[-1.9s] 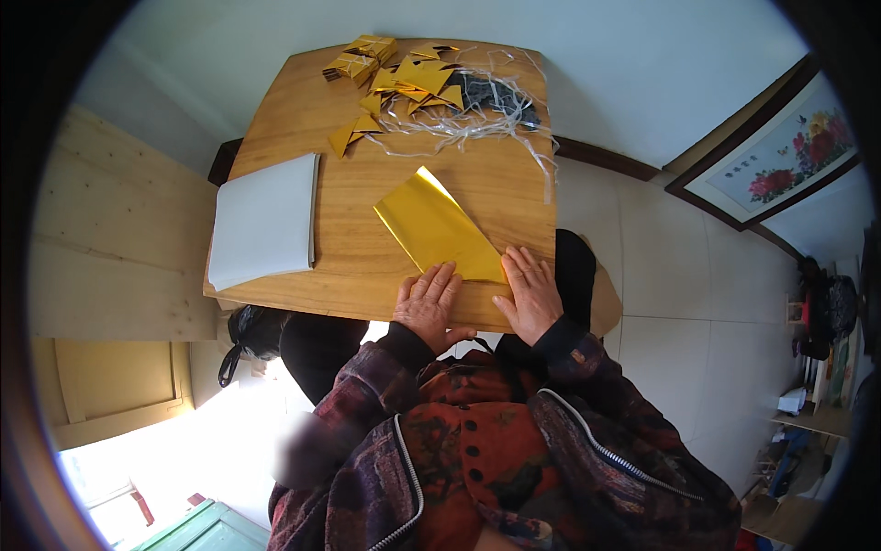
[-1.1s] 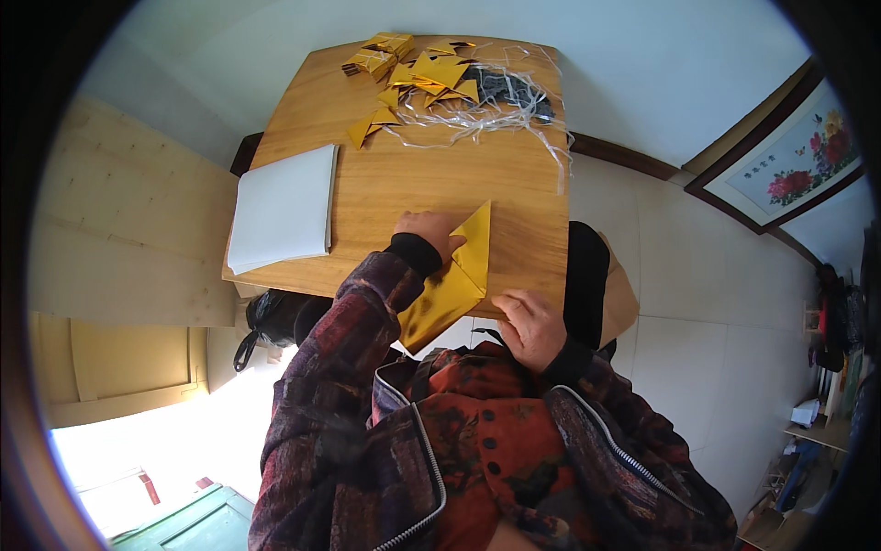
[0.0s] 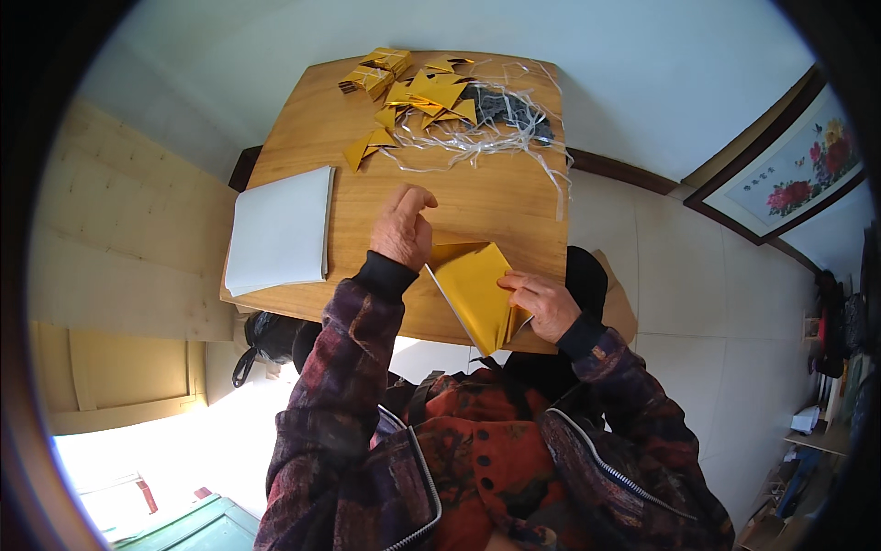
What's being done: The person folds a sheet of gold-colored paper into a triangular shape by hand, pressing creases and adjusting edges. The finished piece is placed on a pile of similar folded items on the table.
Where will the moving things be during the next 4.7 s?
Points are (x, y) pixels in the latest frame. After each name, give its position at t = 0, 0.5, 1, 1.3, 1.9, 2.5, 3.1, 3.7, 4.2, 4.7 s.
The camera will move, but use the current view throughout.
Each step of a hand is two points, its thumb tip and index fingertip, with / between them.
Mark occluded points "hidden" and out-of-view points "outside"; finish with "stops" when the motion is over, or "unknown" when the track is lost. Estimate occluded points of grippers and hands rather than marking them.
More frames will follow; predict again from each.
gold paper sheet: (471, 284) (493, 283) (485, 277) (494, 281) (498, 282) (495, 284) (481, 289) (483, 276) stops
left hand: (423, 222)/(435, 210) (457, 287)/(467, 254) (483, 300)/(478, 247) (482, 305)/(477, 247) (476, 336)/(493, 273) (469, 347)/(493, 281) (460, 353)/(492, 287) (473, 325)/(477, 313) (476, 309)/(471, 311) (478, 298)/(471, 302)
right hand: (524, 303)/(516, 303) (565, 283)/(551, 275) (484, 292)/(490, 249) (523, 329)/(534, 282) (517, 359)/(521, 306) (512, 359)/(521, 301) (503, 352)/(507, 324) (523, 329)/(526, 326) (531, 327)/(539, 321) (535, 318)/(542, 316)

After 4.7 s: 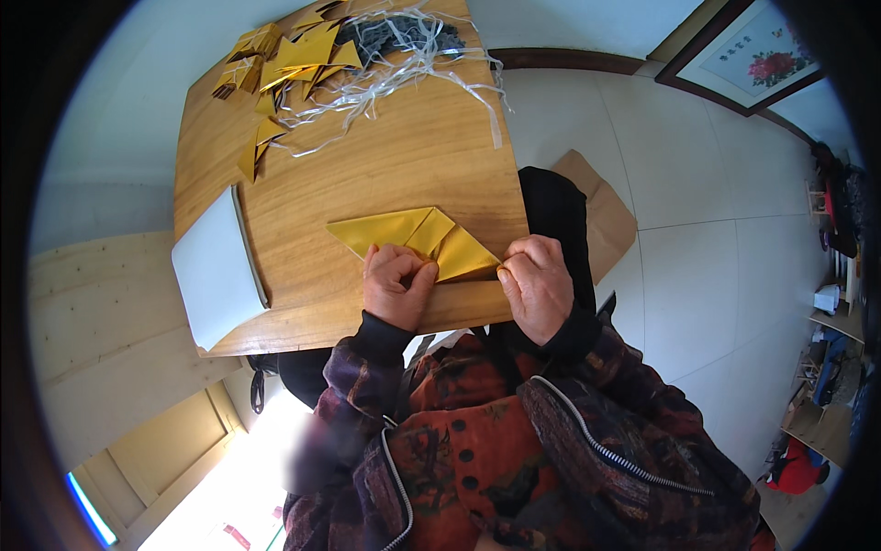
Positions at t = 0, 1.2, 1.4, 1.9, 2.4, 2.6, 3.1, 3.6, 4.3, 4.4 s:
left hand: (430, 268)/(424, 275) (427, 271)/(418, 279) (427, 270)/(417, 279) (427, 270)/(418, 278) (426, 268)/(419, 267) (422, 270)/(420, 259) (419, 268)/(429, 233) stops
right hand: (503, 273)/(510, 270) (446, 340)/(441, 278) (445, 338)/(441, 277) (447, 338)/(445, 276) (451, 332)/(449, 271) (452, 331)/(439, 274) (462, 319)/(442, 272) (522, 325)/(521, 268) (453, 331)/(431, 276) (450, 332)/(427, 278)

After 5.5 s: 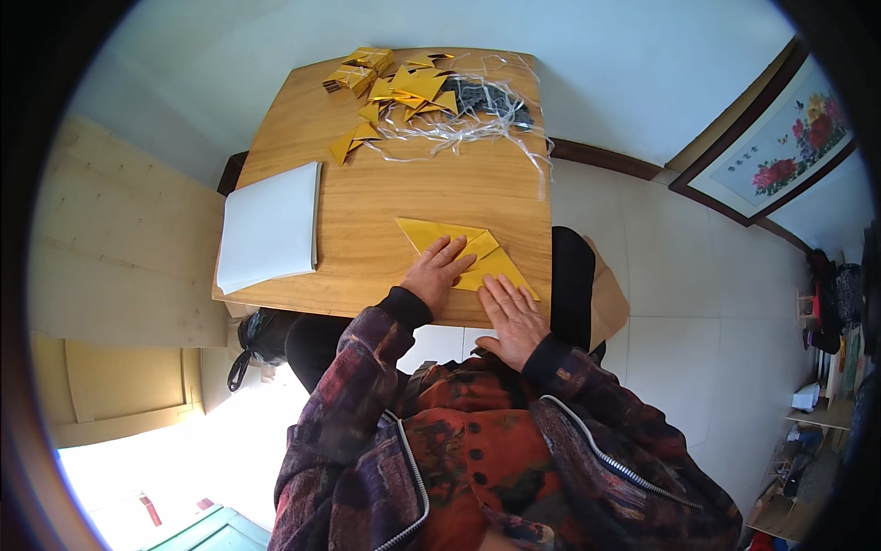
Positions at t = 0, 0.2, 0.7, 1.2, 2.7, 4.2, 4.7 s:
gold paper sheet: (468, 256) (469, 257) (460, 260) (443, 288) (455, 290) stops
left hand: (451, 279)/(470, 253) (439, 253)/(452, 228) (427, 241)/(428, 227) (418, 304)/(419, 295) (433, 287)/(437, 272) (434, 284)/(438, 271) (430, 278)/(437, 271)
right hand: (478, 341)/(481, 291) (490, 317)/(493, 289) (492, 283)/(496, 249) (489, 283)/(491, 278) (484, 345)/(478, 297) (472, 351)/(464, 298) (473, 344)/(463, 298)

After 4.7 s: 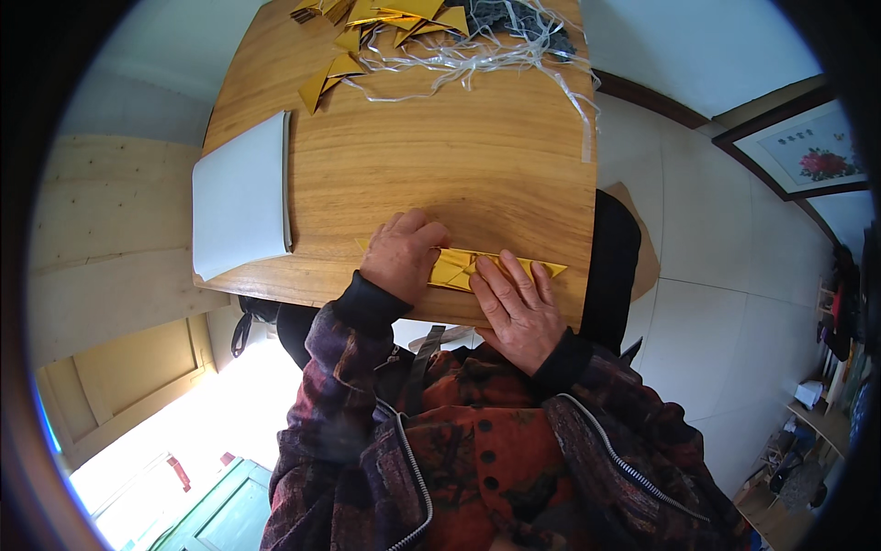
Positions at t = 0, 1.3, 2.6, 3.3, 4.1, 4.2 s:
gold paper sheet: (461, 269) (462, 257) (463, 253) (460, 258) (453, 248) (453, 249)
left hand: (434, 252)/(443, 244) (456, 284)/(463, 253) (460, 283)/(466, 255) (486, 331)/(472, 258) (462, 283)/(463, 248) (461, 283)/(463, 248)
right hand: (485, 329)/(475, 280) (495, 313)/(480, 269) unknown

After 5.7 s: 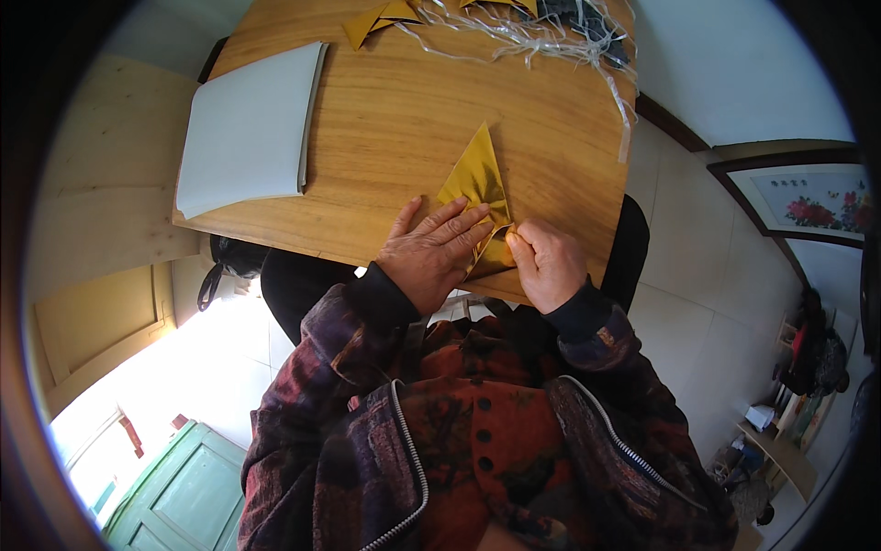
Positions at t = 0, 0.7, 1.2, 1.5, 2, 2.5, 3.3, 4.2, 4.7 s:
right hand: (511, 237)/(518, 245) (514, 250)/(523, 253) (519, 246)/(524, 248) (516, 236)/(522, 238) (524, 284)/(523, 277) (519, 252)/(524, 250) (511, 240)/(521, 236) (508, 241)/(515, 241) (493, 273)/(502, 248)

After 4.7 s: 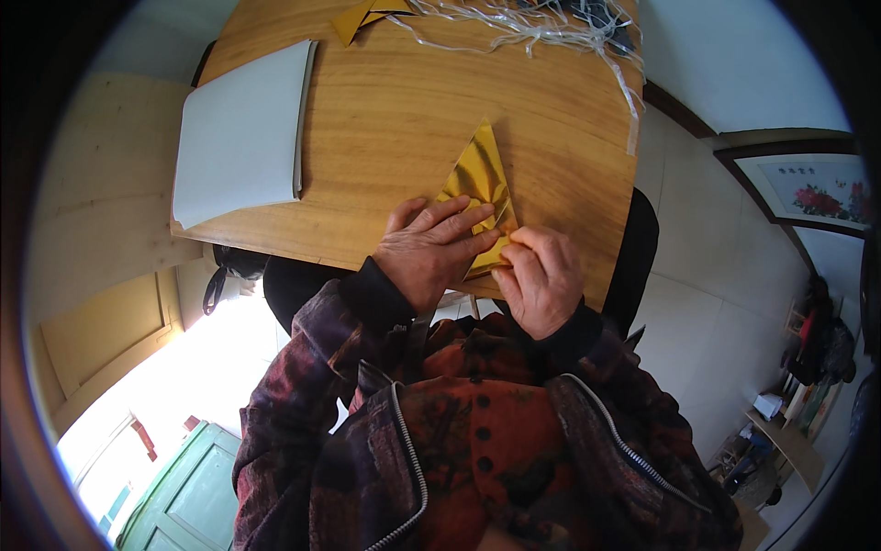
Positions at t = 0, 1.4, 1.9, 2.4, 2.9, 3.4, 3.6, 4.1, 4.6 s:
left hand: (462, 261)/(492, 236) (461, 258)/(488, 233) (463, 256)/(488, 234) (469, 274)/(491, 238) (467, 261)/(490, 231) (459, 251)/(488, 230) (458, 248)/(484, 228) (459, 234)/(479, 216) (487, 213)/(486, 184)
right hand: (499, 272)/(507, 247) (522, 255)/(534, 257) (506, 279)/(520, 247) (489, 329)/(479, 274) (495, 315)/(499, 258) (489, 316)/(492, 252) (487, 313)/(493, 247) (497, 306)/(504, 246) (531, 279)/(538, 254)

